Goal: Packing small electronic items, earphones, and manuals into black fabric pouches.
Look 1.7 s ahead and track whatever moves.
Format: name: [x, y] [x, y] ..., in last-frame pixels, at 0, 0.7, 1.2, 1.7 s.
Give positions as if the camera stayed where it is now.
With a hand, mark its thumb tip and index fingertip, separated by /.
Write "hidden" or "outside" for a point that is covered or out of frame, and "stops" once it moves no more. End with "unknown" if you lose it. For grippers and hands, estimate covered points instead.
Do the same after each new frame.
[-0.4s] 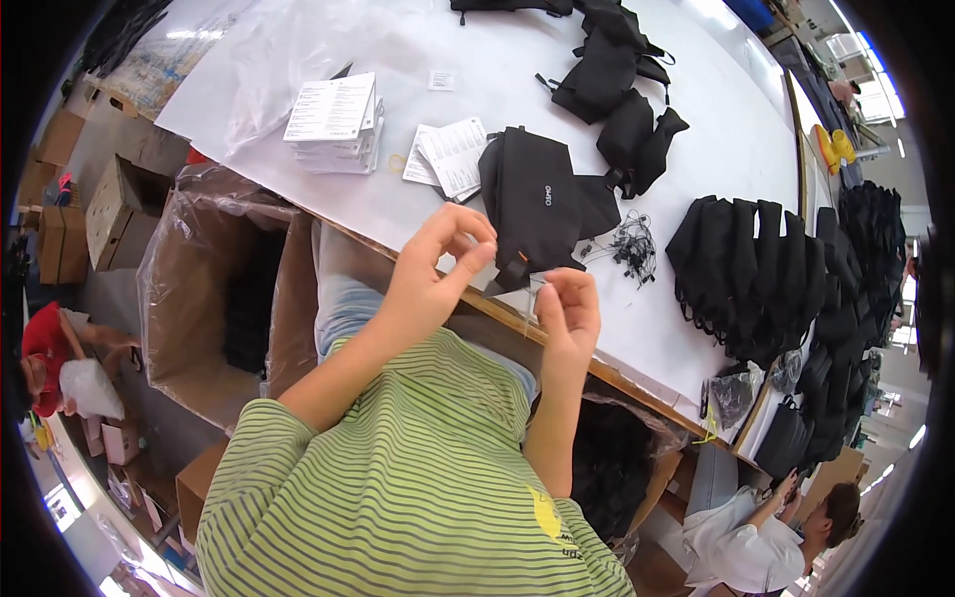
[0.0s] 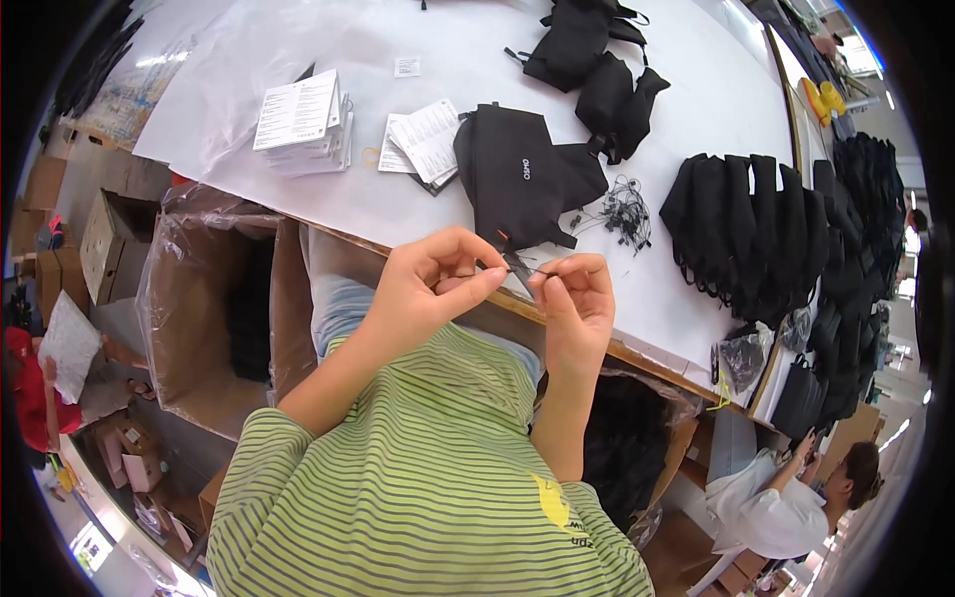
thin black hang-tag string: [515, 270] [505, 285] [535, 296] [602, 311]
left hand: [496, 275]/[494, 267] [497, 297]/[496, 286] [518, 235]/[537, 232] [540, 214]/[587, 217]
right hand: [552, 280]/[561, 270] [525, 282]/[526, 284] [558, 290]/[558, 296] [631, 312]/[618, 316]

